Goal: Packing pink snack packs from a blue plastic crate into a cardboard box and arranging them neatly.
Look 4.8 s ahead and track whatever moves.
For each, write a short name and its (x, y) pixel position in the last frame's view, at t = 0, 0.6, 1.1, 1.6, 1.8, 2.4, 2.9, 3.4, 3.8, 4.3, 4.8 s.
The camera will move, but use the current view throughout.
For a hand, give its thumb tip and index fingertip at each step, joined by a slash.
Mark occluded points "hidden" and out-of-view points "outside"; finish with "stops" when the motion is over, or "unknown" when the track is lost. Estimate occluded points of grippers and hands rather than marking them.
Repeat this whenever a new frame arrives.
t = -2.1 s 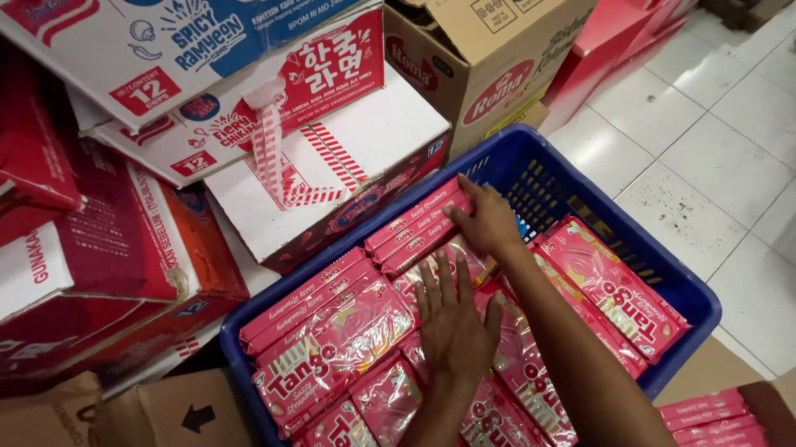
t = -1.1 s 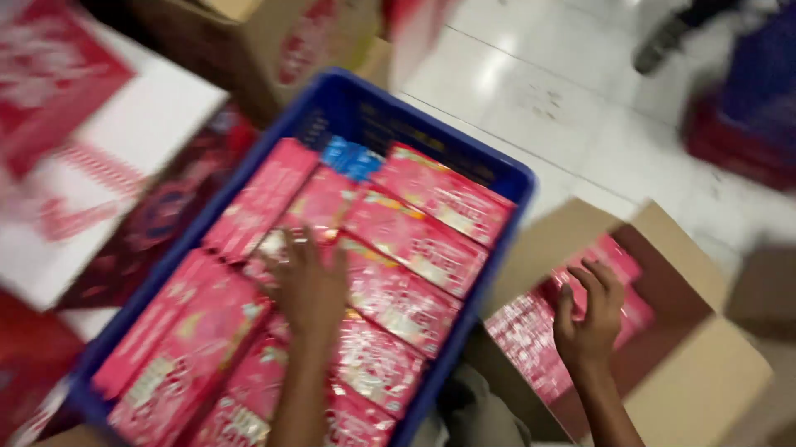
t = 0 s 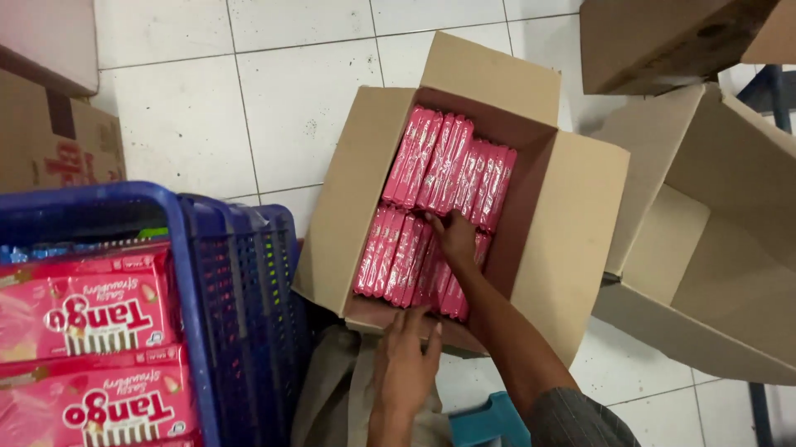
stack of pink Tango wafer packs: (445, 163) (445, 169) (451, 214) (455, 222) (465, 238) outside outside outside outside outside outside
left hand: (438, 326)/(431, 308) (446, 330)/(434, 306) (451, 334)/(433, 316) (445, 333)/(430, 319) (436, 328)/(425, 312) outside outside outside outside outside outside
right hand: (428, 213)/(443, 227) (443, 221)/(453, 233) (482, 252)/(472, 244) (444, 235)/(469, 221) (444, 244)/(469, 230) outside/(387, 391) outside/(180, 415) outside outside outside outside

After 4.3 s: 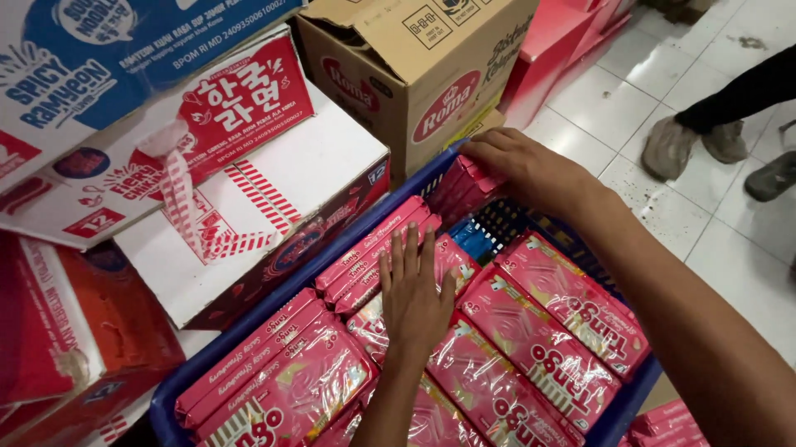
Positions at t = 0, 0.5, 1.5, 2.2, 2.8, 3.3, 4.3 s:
stack of pink Tango wafer packs: (466, 185) (449, 192) (452, 182) stops
stack of pink Tango wafer packs: (670, 399) (670, 399) (670, 399) (670, 399) (670, 399) (673, 401) outside
left hand: (451, 270)/(429, 229) (451, 269)/(431, 229) (449, 270)/(427, 229) (531, 270)/(507, 237) (678, 328)/(627, 270) (711, 400)/(717, 340) (714, 408)/(722, 346)
right hand: (482, 185)/(459, 151) (449, 187)/(433, 161) (559, 221)/(563, 196) outside outside (649, 417)/(651, 443) outside

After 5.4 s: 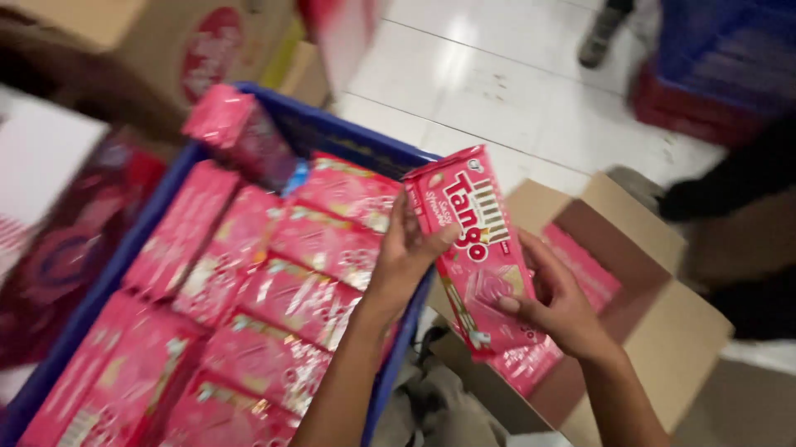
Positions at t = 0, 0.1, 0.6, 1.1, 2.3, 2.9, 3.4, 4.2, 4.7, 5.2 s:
stack of pink Tango wafer packs: (476, 251) (442, 253) (317, 186) (280, 151) (275, 146) stops
stack of pink Tango wafer packs: hidden hidden hidden hidden hidden (530, 350) (530, 350) (533, 331) (559, 318) (645, 327)
left hand: (462, 234)/(414, 184) (421, 218)/(381, 186) (225, 164)/(246, 176) (191, 154)/(221, 143) (300, 190)/(273, 137) (529, 278)/(539, 242) (558, 387)/(555, 366) (579, 335)/(563, 318) (563, 329)/(548, 314) (598, 380)/(566, 293)
right hand: (498, 311)/(511, 229) (458, 303)/(456, 232) (305, 144)/(310, 166) (257, 113)/(289, 133) (384, 154)/(393, 114) (548, 381)/(537, 348) (538, 351)/(542, 347) (549, 304)/(550, 308) (564, 312)/(563, 317) (671, 354)/(672, 355)

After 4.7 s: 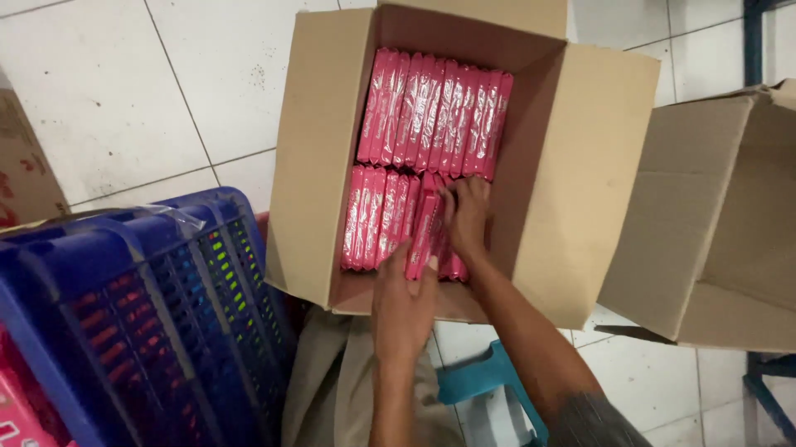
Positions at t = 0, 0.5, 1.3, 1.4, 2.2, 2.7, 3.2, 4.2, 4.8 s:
stack of pink Tango wafer packs: (429, 228) (497, 295) outside outside outside outside outside stops
stack of pink Tango wafer packs: (461, 242) (461, 242) (461, 242) (461, 242) (461, 242) (461, 242) (461, 242) (453, 226) (450, 223)
left hand: (429, 264)/(410, 240) (485, 348)/(378, 267) outside outside outside outside outside (414, 307)/(406, 270) (417, 288)/(399, 252)
right hand: (445, 188)/(448, 192) (557, 314)/(559, 320) outside outside outside outside outside (463, 212)/(463, 198) (456, 184)/(461, 175)

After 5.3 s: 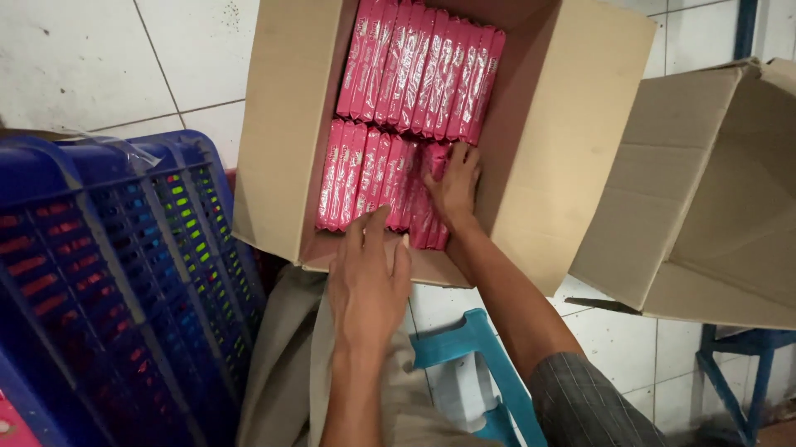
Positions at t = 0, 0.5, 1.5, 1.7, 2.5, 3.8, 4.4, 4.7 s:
stack of pink Tango wafer packs: (435, 196) (436, 209) outside outside outside outside stops
teal plastic stool: (474, 365) (474, 365) (474, 365) (474, 365) (474, 365) (474, 365) (397, 431) (359, 442)
left hand: (402, 244)/(388, 207) (412, 248)/(382, 224) outside outside outside outside outside outside
right hand: (426, 174)/(452, 150) (445, 216)/(507, 163) outside outside outside (344, 274)/(342, 259) outside outside

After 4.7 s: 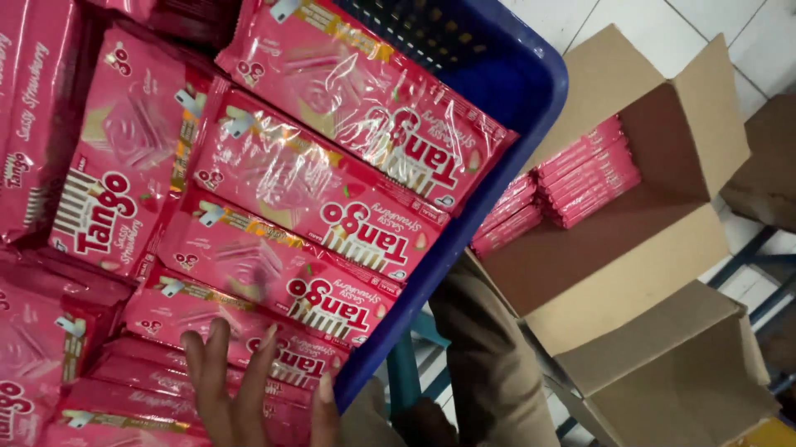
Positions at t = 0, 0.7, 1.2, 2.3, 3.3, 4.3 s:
stack of pink Tango wafer packs: (507, 226) (507, 226) (507, 226) (507, 204) (502, 210) (477, 283)
teal plastic stool: (408, 363) (400, 323) (464, 317) (464, 317) (464, 317) hidden
left hand: (321, 374)/(271, 339) outside outside/(534, 435) (572, 253)/(567, 237) (562, 248)/(553, 235) outside
right hand: (436, 406)/(434, 268) (387, 336)/(391, 314) (544, 324)/(538, 305) (532, 185)/(534, 201) (494, 202)/(526, 219) (500, 323)/(474, 274)

